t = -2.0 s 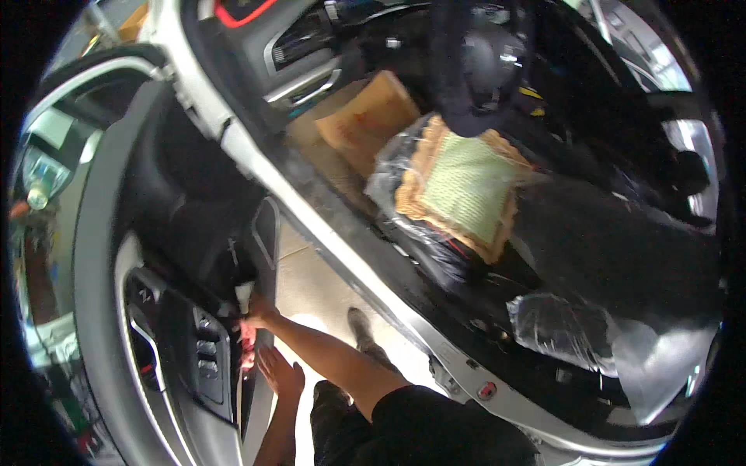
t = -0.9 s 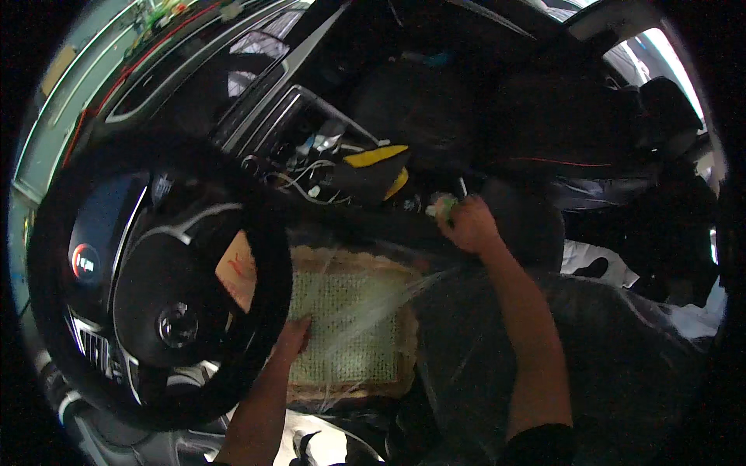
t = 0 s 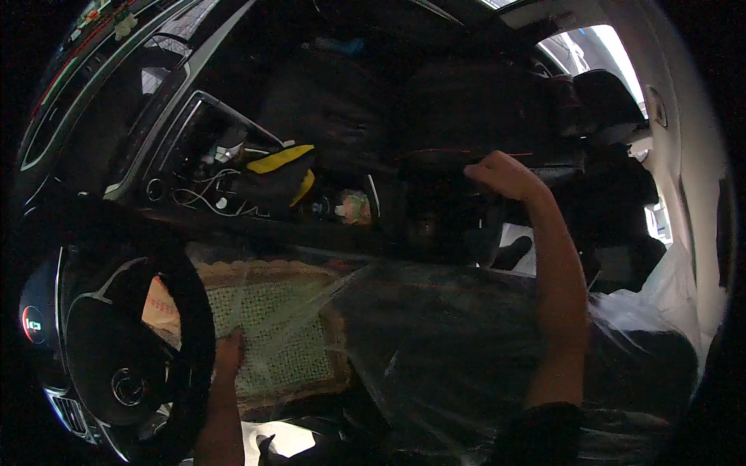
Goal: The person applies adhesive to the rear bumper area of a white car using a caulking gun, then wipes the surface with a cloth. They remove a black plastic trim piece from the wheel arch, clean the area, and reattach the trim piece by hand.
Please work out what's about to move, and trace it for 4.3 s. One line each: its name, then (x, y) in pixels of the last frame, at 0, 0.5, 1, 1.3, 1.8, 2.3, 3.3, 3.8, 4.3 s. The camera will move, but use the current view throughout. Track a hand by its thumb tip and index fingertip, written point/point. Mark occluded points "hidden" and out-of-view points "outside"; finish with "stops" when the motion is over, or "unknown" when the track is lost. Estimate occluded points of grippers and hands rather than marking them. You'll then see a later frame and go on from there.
orange and green tissue pack: (354, 207) (354, 207) (354, 207) (354, 207) (354, 207) (354, 207) (324, 287) (275, 411) (280, 456)
white tissue: hidden hidden hidden hidden hidden hidden (311, 268) (285, 405) outside
black armrest lid: (492, 216) (476, 212) (487, 215) (506, 210) (453, 223) (424, 222) (424, 222) (424, 222) hidden
left hand: (238, 330)/(239, 347) (235, 329)/(233, 349) (239, 332)/(237, 347) (240, 333)/(238, 347) (233, 326)/(239, 343) (237, 326)/(235, 344) (239, 321)/(238, 339) (267, 412)/(269, 395) (273, 455)/(290, 441)
right hand: (467, 174)/(486, 190) (456, 152)/(460, 168) (461, 187)/(471, 186) (496, 170)/(503, 177) (420, 155)/(418, 163) (296, 271)/(302, 270) (329, 301)/(335, 289) (284, 421)/(295, 405) outside

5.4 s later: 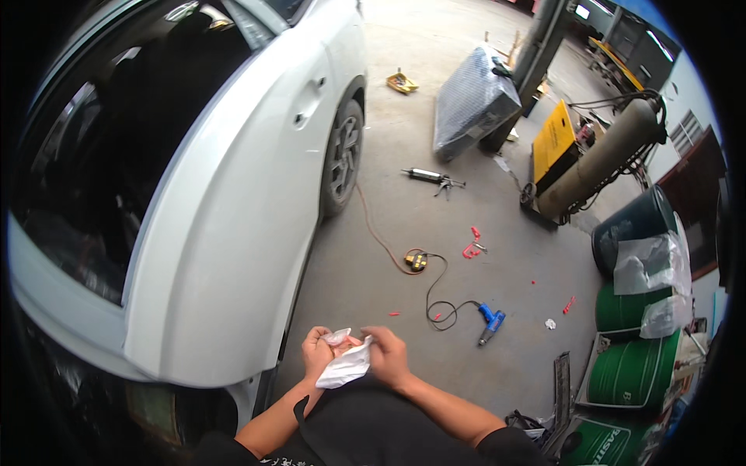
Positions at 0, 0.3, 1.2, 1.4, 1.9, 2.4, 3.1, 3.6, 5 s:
orange and green tissue pack: (340, 343) (393, 241) hidden hidden hidden hidden hidden hidden hidden
white tissue: (346, 367) (426, 279) (377, 126) (375, 120) (357, 118) (353, 118) (360, 119) (356, 119) (350, 120)
left hand: (328, 336)/(331, 328) (387, 225)/(393, 230) (378, 129)/(379, 129) (358, 133)/(348, 131) (349, 138)/(335, 130) (355, 137)/(339, 131) (340, 129)/(342, 142) (343, 129)/(348, 135) (347, 132)/(354, 135)
right hand: (375, 342)/(366, 335) (451, 273)/(447, 273) (379, 123)/(378, 123) (375, 115)/(375, 118) (362, 115)/(361, 116) (357, 116)/(355, 116) (364, 118)/(362, 118) (359, 115)/(358, 116) (349, 117)/(352, 120)

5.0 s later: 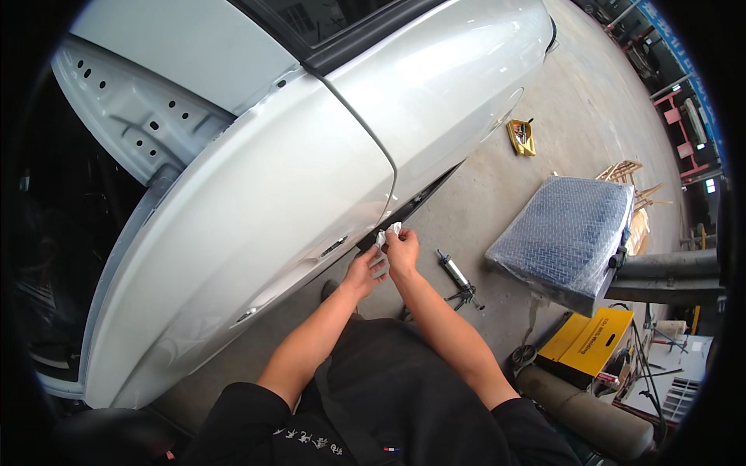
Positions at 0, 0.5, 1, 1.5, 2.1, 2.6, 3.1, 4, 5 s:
white tissue: (388, 234) (385, 231) (412, 244) (392, 231) (373, 240) (371, 239) (369, 240) (381, 226) (373, 237)
black plastic wheel arch trim: (422, 197) (421, 196) (426, 193) (429, 193) (430, 188) (431, 187) (434, 186) stops
left hand: (374, 245)/(382, 248) (373, 245)/(381, 246) (372, 243)/(375, 250) (366, 244)/(371, 250) (359, 244)/(370, 246) (356, 242)/(369, 245) (355, 239)/(368, 244) (350, 233)/(360, 249) (354, 236)/(366, 242)
right hand: (388, 231)/(393, 233) (388, 233)/(394, 235) (416, 241)/(417, 240) (392, 230)/(391, 227) (373, 240)/(375, 241) (371, 238)/(372, 240) (371, 237)/(372, 237) (380, 227)/(383, 224) (371, 233)/(375, 234)

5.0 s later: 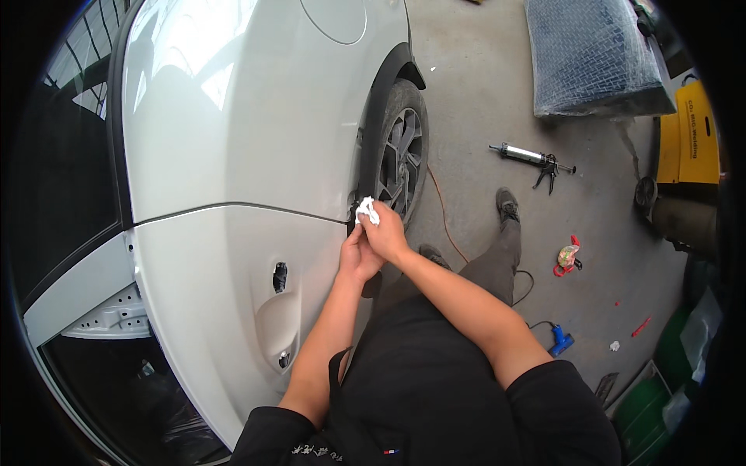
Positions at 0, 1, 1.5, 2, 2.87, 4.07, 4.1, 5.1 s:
white tissue: (367, 211) (381, 210) (401, 229) (393, 246) (356, 213) (543, 180) (556, 186) hidden
black plastic wheel arch trim: (375, 114) (376, 108) (373, 113) (373, 113) (373, 113) (363, 153) stops
left hand: (357, 222)/(376, 215) (348, 225)/(375, 227) (391, 246)/(394, 241) (385, 246)/(388, 242) (348, 232)/(365, 219) (362, 237)/(373, 233) (367, 238)/(377, 234) (380, 226)/(378, 223)
right hand: (361, 210)/(368, 207) (380, 211)/(376, 203) (400, 231)/(397, 227) (401, 257)/(396, 242) (354, 221)/(362, 218) (526, 185)/(530, 187) (540, 191)/(546, 192) (436, 163)/(435, 164)

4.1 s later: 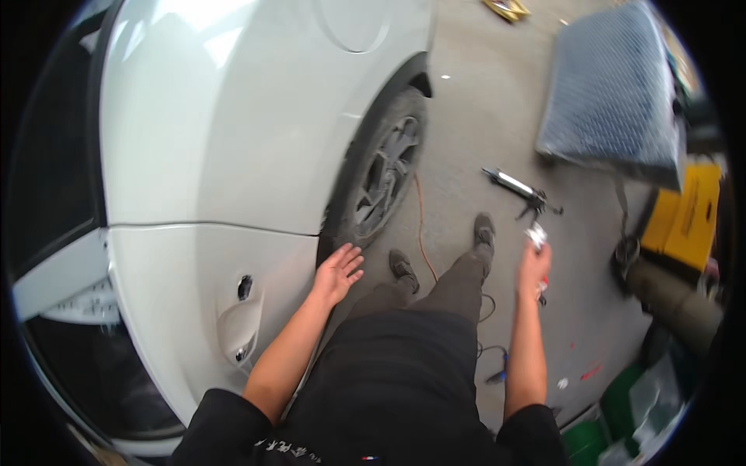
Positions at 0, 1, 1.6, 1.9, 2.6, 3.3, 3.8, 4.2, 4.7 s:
black plastic wheel arch trim: (367, 126) (367, 126) (367, 126) (367, 126) (346, 133) (345, 154) (345, 149) (344, 143) (343, 150)
left hand: (336, 248)/(348, 244) (351, 238)/(350, 234) (337, 237)/(343, 221) (334, 230)/(345, 220) (330, 219)/(341, 213) (330, 224)/(339, 218) (325, 237)/(336, 229) (328, 228)/(338, 221) (323, 244)/(335, 227)
right hand: (519, 238)/(524, 240) (420, 188)/(420, 188) (359, 184)/(354, 188) (354, 178)/(359, 188) (357, 191)/(371, 191) (368, 223)/(371, 204) (383, 190)/(387, 172) (386, 182)/(389, 164) (371, 222)/(372, 204)

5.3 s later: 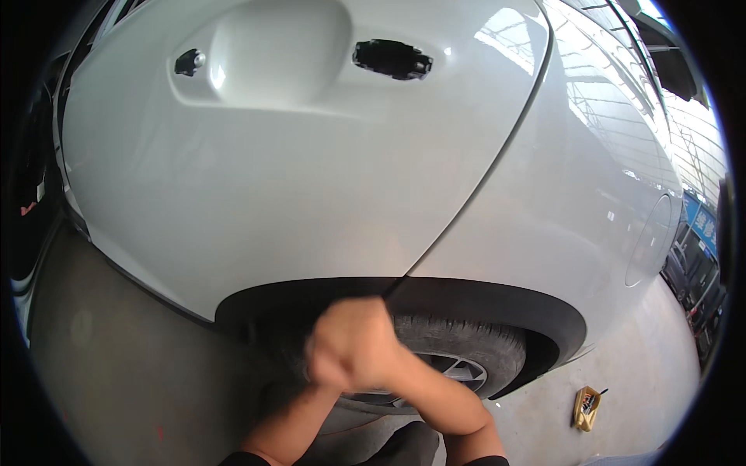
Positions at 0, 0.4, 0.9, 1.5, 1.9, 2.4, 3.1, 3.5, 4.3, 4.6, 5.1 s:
black plastic wheel arch trim: (507, 304) (507, 304) (507, 304) (522, 302) (528, 303) (533, 308) stops
white rear car door: (274, 146) (274, 146) (274, 146) (274, 146) (274, 146) (274, 146) (251, 147) (245, 156) (169, 222) (169, 249) (202, 246)
left hand: (339, 294)/(357, 320) (343, 303)/(346, 336) (347, 280)/(328, 303) (349, 276)/(331, 300) (347, 276)/(327, 295) (249, 16)/outside (299, 38)/(320, 46) (299, 35)/(323, 36) (105, 76)/(168, 10) (106, 91)/(128, 48) (107, 90)/(122, 45)
right hand: (313, 339)/(343, 343) (344, 361)/(358, 373) (347, 316)/(343, 330) (335, 307)/(333, 308) (337, 303)/(332, 304) (327, 342)/(317, 347) (301, 371)/(300, 370) (309, 388)/(308, 388) (329, 402)/(327, 390) (310, 416)/(339, 407) (304, 408)/(363, 412)

